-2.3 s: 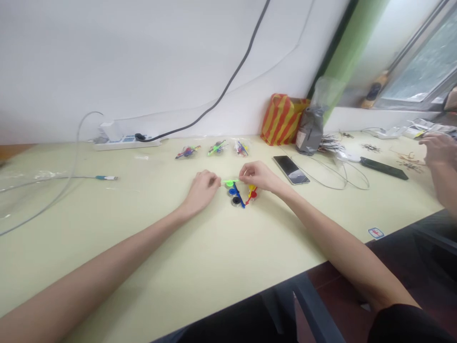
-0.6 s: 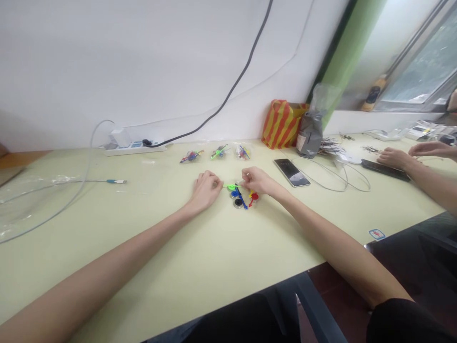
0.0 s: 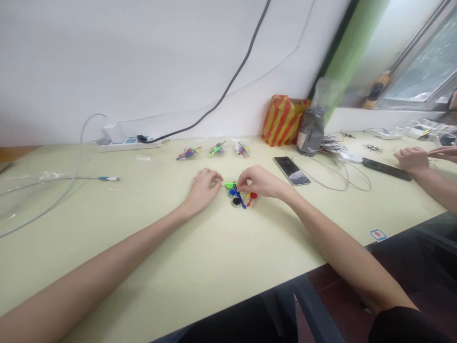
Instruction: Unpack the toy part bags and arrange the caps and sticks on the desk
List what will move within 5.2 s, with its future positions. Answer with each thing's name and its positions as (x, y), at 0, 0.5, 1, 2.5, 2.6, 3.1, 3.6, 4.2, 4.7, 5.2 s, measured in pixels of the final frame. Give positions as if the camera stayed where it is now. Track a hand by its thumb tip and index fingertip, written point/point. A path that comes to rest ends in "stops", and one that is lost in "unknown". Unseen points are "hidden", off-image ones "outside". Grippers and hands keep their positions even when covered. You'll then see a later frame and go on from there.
green cap with stick: (229, 186) (229, 186) hidden (214, 182) (214, 183) (225, 182) (230, 182) stops
black stick: hidden hidden (239, 192) (241, 161) (239, 160) (236, 166) (238, 189) (232, 206) (222, 203) hidden
left hand: (219, 181)/(223, 183) (231, 193)/(238, 193) (227, 194)/(238, 199) (216, 182)/(215, 177) (217, 184)/(215, 180) (223, 184)/(222, 181) (218, 187)/(226, 170) (228, 198)/(232, 193) (219, 209)/(227, 205) (216, 212)/(231, 203)
right hand: (239, 190)/(240, 192) (244, 192)/(238, 195) (244, 189)/(238, 193) (247, 159)/(248, 162) (246, 160)/(247, 162) (240, 161)/(244, 165) (232, 189)/(239, 193) (231, 193)/(239, 198) (229, 190)/(239, 196) (228, 183)/(237, 188)

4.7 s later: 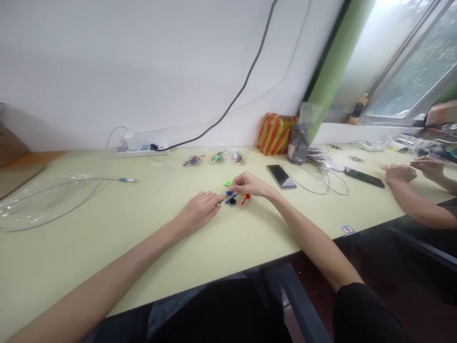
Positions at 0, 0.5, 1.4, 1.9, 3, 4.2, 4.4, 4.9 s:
left hand: (219, 205)/(226, 202) (216, 207)/(229, 201) (215, 212)/(222, 212) (215, 214)/(225, 214) (218, 212)/(231, 206) (222, 209)/(228, 209) stops
right hand: (227, 190)/(236, 195) (227, 185)/(234, 190) (228, 192)/(241, 198) (230, 197)/(239, 200) stops

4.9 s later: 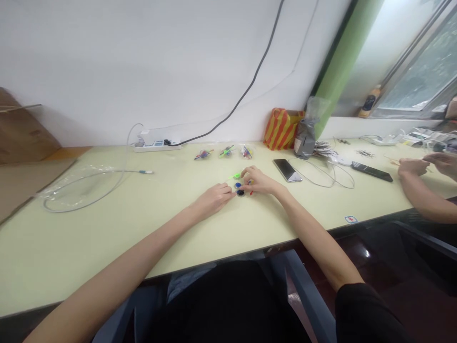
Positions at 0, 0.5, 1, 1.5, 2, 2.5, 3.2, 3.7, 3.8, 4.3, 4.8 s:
blue stick: hidden (237, 192) (236, 192) (233, 193) (232, 194) (230, 187) stops
left hand: (232, 197)/(236, 199) (226, 196)/(239, 192) (223, 197)/(237, 194) (224, 197)/(237, 194) (223, 198)/(235, 197) (224, 193)/(235, 186) (234, 184)/(230, 192) (230, 181)/(226, 192) (230, 181)/(226, 192) (230, 181)/(226, 192) (221, 176)/(222, 174)
right hand: (240, 190)/(246, 190) (243, 185)/(242, 185) (240, 189)/(240, 188) (238, 190)/(237, 190) (237, 191)/(236, 190) (236, 189)/(235, 189) (236, 179)/(239, 184) (236, 178)/(238, 185) (237, 179)/(239, 185) (240, 180)/(241, 186) (236, 181)/(238, 184)

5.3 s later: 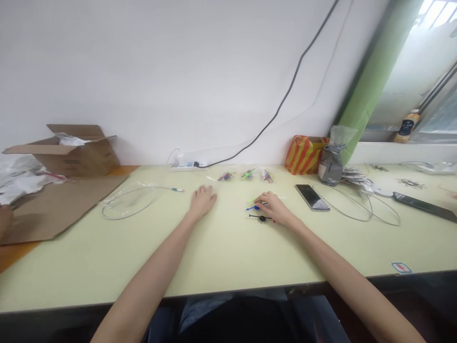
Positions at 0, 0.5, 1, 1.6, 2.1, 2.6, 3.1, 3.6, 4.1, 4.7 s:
blue stick: (253, 208) (253, 207) (248, 191) (245, 199) (243, 194) (244, 202) (242, 200) (239, 201) (242, 194) (231, 202)
blue cap: (256, 208) (256, 206) (253, 192) hidden hidden hidden hidden hidden (245, 192) (232, 201)
small clear plastic bag: (211, 181) (232, 193) (234, 198) (231, 203) (235, 208) (227, 200) (226, 201) (224, 201) (231, 200) hidden
left hand: (215, 195)/(212, 188) (227, 204)/(222, 189) (219, 201)/(232, 200) (218, 192)/(228, 193) (223, 195)/(233, 199) (212, 190)/(223, 190) (213, 192)/(220, 189) (213, 193)/(219, 190) (225, 201)/(228, 190) (233, 204)/(238, 195)
right hand: (256, 204)/(255, 206) (255, 208)/(255, 209) (253, 192)/(251, 194) (255, 194)/(248, 200) (254, 192)/(247, 195) (252, 196)/(247, 201) (249, 196)/(246, 200) (246, 199)/(243, 202) (250, 194)/(247, 196) (247, 203)/(233, 204)

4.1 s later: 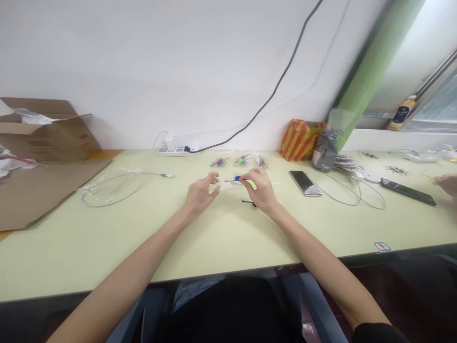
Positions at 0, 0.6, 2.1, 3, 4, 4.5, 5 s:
blue stick: (234, 180) (223, 188) hidden hidden (218, 200) stops
blue cap: (238, 178) (224, 188) hidden hidden hidden hidden hidden
black stick: (248, 202) (248, 202) (248, 202) (248, 202) (242, 184) (223, 191) (223, 194)
black cap: (254, 204) (254, 204) (254, 204) (254, 204) (241, 184) (221, 192) (218, 197)
small clear plastic bag: (223, 187) hidden (220, 189) (227, 189) (229, 195) (229, 191) (229, 188)
left hand: (217, 187)/(220, 177) (225, 190)/(230, 181) (226, 189)/(226, 184) (210, 192)/(223, 182) (228, 204)/(227, 179) (231, 200)/(228, 175) (225, 197)/(226, 177)
right hand: (243, 180)/(239, 182) (240, 189)/(225, 190) (228, 193)/(223, 184) (243, 186)/(237, 184) (246, 175)/(248, 180) (232, 192)/(224, 187) (261, 185)/(253, 181)

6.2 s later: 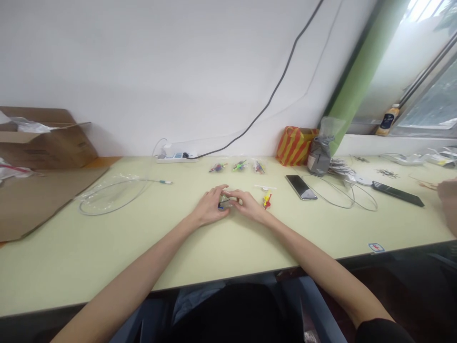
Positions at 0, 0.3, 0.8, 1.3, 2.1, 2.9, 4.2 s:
yellow cap with stick: (268, 198) (268, 198) (268, 198) (268, 198) (268, 198) (250, 184) (223, 199)
white cap with stick: (266, 189) (261, 185) (254, 180) (227, 200) (230, 200) (230, 200) hidden
right hand: (231, 201)/(220, 196) (257, 183)/(247, 182) (252, 176)/(252, 183) (233, 193)/(236, 192) (270, 187)/(270, 190) (259, 175)/(258, 179) (234, 196)/(234, 196)

